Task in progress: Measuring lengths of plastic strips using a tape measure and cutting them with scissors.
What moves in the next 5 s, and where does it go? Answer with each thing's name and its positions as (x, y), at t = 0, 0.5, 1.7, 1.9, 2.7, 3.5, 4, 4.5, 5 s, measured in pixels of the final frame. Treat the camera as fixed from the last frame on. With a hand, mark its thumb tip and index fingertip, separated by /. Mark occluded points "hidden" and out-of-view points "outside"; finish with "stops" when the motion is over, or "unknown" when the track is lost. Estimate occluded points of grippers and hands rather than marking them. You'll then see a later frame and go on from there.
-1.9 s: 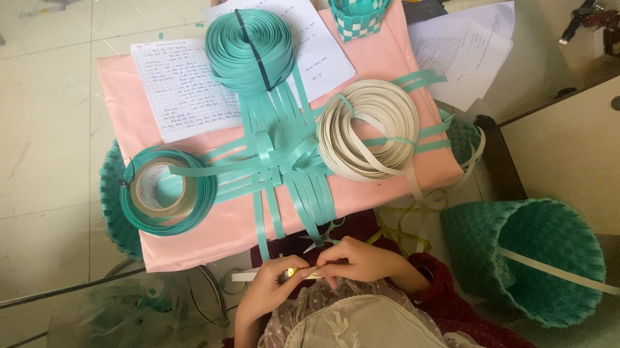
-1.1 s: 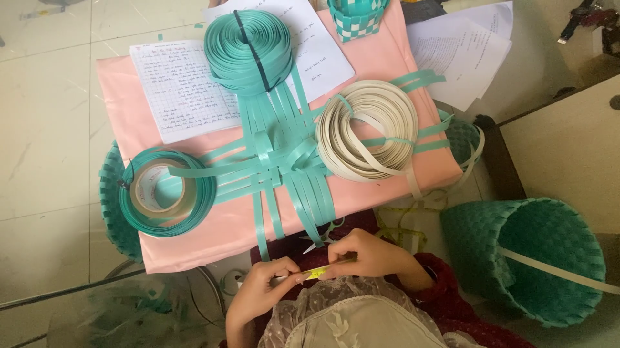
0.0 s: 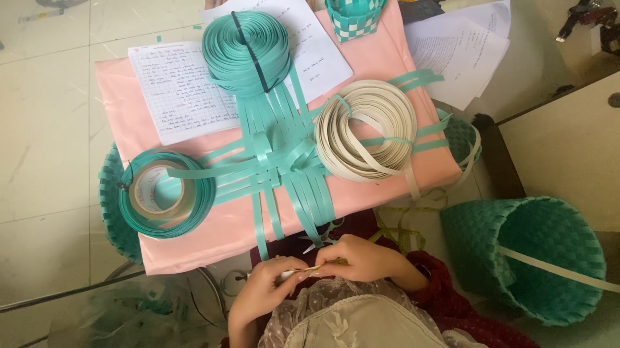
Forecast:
yellow tape measure: (318, 267) (321, 264) (315, 272) (313, 270) (311, 267) (314, 261) (310, 265) (308, 254) (307, 251)
cream plastic strip: (308, 270) (308, 268) (309, 267) (305, 266) (306, 263) (305, 264) (307, 258) (298, 256) (302, 253)
left hand: (305, 273)/(310, 275) (299, 272)/(311, 252) (307, 267)/(311, 272) (305, 267)/(299, 274) (299, 266)/(305, 265) (301, 267)/(308, 267) (293, 260)/(302, 262) (304, 264)/(304, 255) (293, 252)/(302, 251)
right hand: (317, 274)/(320, 279) (315, 272)/(334, 271) (318, 268)/(317, 273) (317, 268)/(328, 273) (318, 263)/(318, 270) (321, 263)/(323, 266) (317, 261)/(323, 261) (316, 249)/(325, 254) (316, 251)/(322, 254)

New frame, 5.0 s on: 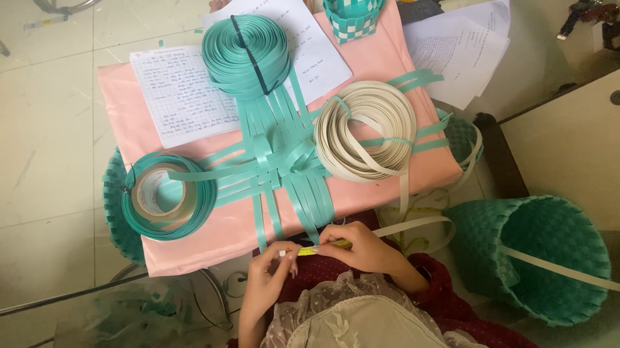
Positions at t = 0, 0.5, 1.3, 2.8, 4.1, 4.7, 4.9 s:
yellow tape measure: (307, 251) (297, 249) (292, 240) (297, 246) (312, 234) (306, 233) (304, 239)
cream plastic strip: (302, 253) (310, 252) (305, 243) (302, 242) (314, 239) (309, 240) (307, 247)
left hand: (293, 253)/(302, 252) (274, 246)/(277, 237) (211, 256)/(211, 250) (284, 242)/(283, 238) (218, 246)/(214, 246) (183, 255)/(182, 257) (193, 254)/(188, 253)
right hand: (316, 251)/(322, 254) (323, 249)/(319, 250) (368, 222)/(364, 217) (312, 247)/(304, 248) (393, 220)/(391, 214) (412, 201)/(414, 190) (412, 199)/(416, 192)

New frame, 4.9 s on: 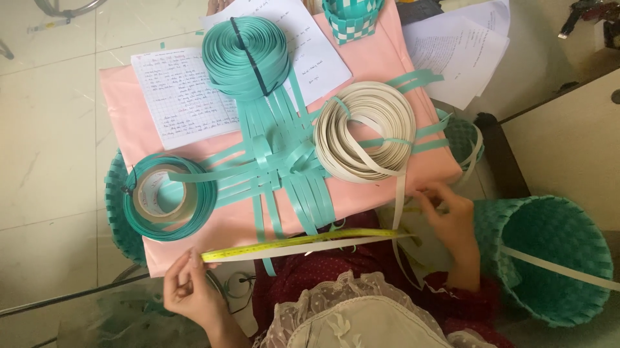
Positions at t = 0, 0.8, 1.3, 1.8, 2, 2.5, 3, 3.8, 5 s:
yellow tape measure: (305, 239) (288, 251) (274, 248) (279, 246) (279, 246) (280, 248) (282, 246) (284, 243) (286, 242)
cream plastic strip: (308, 247) (294, 255) (295, 245) (294, 247) (294, 248) (294, 250) (294, 248) (297, 244) (297, 243)
left hand: (195, 254)/(189, 253) (253, 249)/(247, 247) (244, 245)/(237, 246) (246, 244)/(241, 241) (245, 244)/(241, 241) (250, 245)/(245, 240) (254, 244)/(250, 241) (253, 242)/(253, 237) (257, 241)/(251, 242)
right hand: (413, 199)/(416, 192) (304, 261)/(299, 250) (308, 257)/(310, 250) (314, 242)/(301, 237) (311, 246)/(300, 238) (309, 252)/(300, 241) (310, 246)/(303, 241) (313, 242)/(307, 236) (313, 242)/(307, 236)

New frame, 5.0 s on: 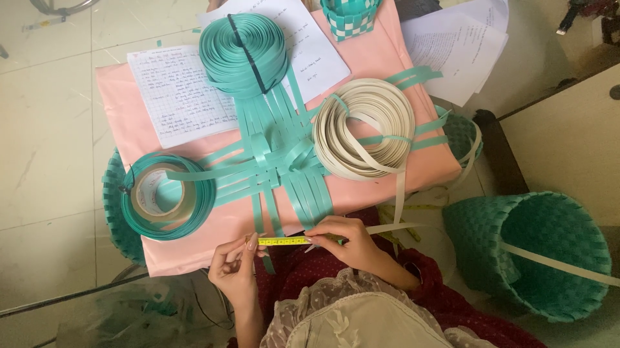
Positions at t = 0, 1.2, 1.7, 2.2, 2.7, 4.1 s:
yellow tape measure: (284, 241) (283, 241) (291, 238) (293, 233) (300, 223) (292, 232)
cream plastic strip: (295, 242) (294, 243) (299, 240) (301, 235) (306, 225) (300, 235)
left hand: (255, 240)/(249, 240) (243, 242)/(238, 242) (249, 240)/(245, 239) (254, 231)/(247, 231) (258, 218)/(253, 212) (253, 223)/(243, 216)
right hand: (311, 240)/(305, 234) (320, 241)/(311, 235) (331, 233)/(323, 231) (335, 233)/(325, 229) (344, 222)/(332, 220) (335, 232)/(325, 230)

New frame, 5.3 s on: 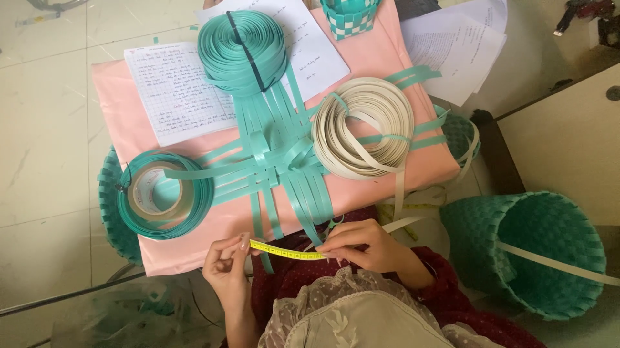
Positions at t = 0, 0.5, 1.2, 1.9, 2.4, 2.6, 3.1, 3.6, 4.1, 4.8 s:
yellow tape measure: (288, 253) (310, 282) (303, 279) (315, 273) (320, 260) (317, 267) (307, 281) (335, 251) (310, 268) (313, 240)
cream plastic strip: (298, 256) (307, 278) (311, 278) (319, 275) (330, 261) (324, 268) (328, 278) (332, 243) (302, 270) (315, 243)
left hand: (245, 242)/(242, 239) (306, 273)/(304, 265) (316, 282)/(317, 274) (298, 275)/(305, 277) (287, 269)/(292, 274) (282, 272)/(287, 276) (245, 308)/(248, 312) (234, 288)/(239, 287) (296, 270)/(300, 271) (292, 243)/(298, 243)
right hand: (327, 253)/(317, 250) (326, 269)/(316, 270) (328, 267)/(314, 269) (339, 269)/(333, 262) (351, 247)/(355, 244) (352, 257)/(349, 252) (361, 234)/(350, 227) (451, 205)/(446, 195) (311, 274)/(298, 251) (329, 233)/(318, 231)

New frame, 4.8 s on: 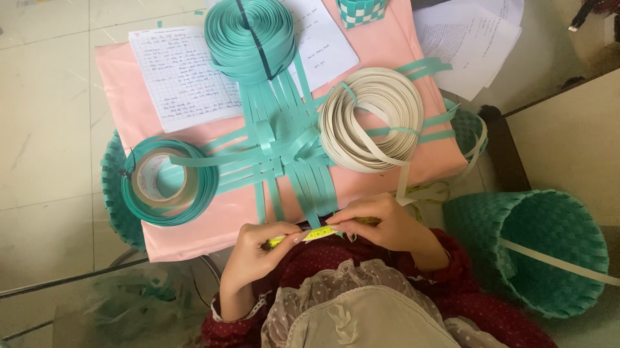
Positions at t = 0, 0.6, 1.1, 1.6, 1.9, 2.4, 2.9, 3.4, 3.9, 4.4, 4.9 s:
yellow tape measure: (321, 232) (320, 228) (321, 230) (318, 249) (321, 249) (319, 253) (316, 250) (315, 250) (321, 253) (319, 258) (316, 257)
cream plastic strip: (323, 235) (321, 231) (321, 233) (322, 249) (322, 247) (321, 255) (318, 252) (317, 252) (320, 253) (319, 260) (318, 259)
left hand: (299, 235)/(305, 235) (301, 225)/(306, 232) (299, 229)/(305, 237) (316, 253)/(320, 258) (317, 254)/(328, 253) (292, 265)/(300, 270) (287, 262)/(297, 267) (286, 262)/(296, 267) (311, 250)/(311, 268) (298, 262)/(305, 273) (282, 266)/(290, 273)
right hand: (338, 226)/(326, 223) (339, 221)/(328, 220) (338, 221)/(328, 223) (327, 243)/(318, 242) (326, 245)/(316, 245) (343, 241)/(332, 239) (341, 239)/(334, 235) (340, 239)/(332, 238) (326, 247)/(319, 247) (337, 248)/(327, 247) (346, 245)/(337, 243)

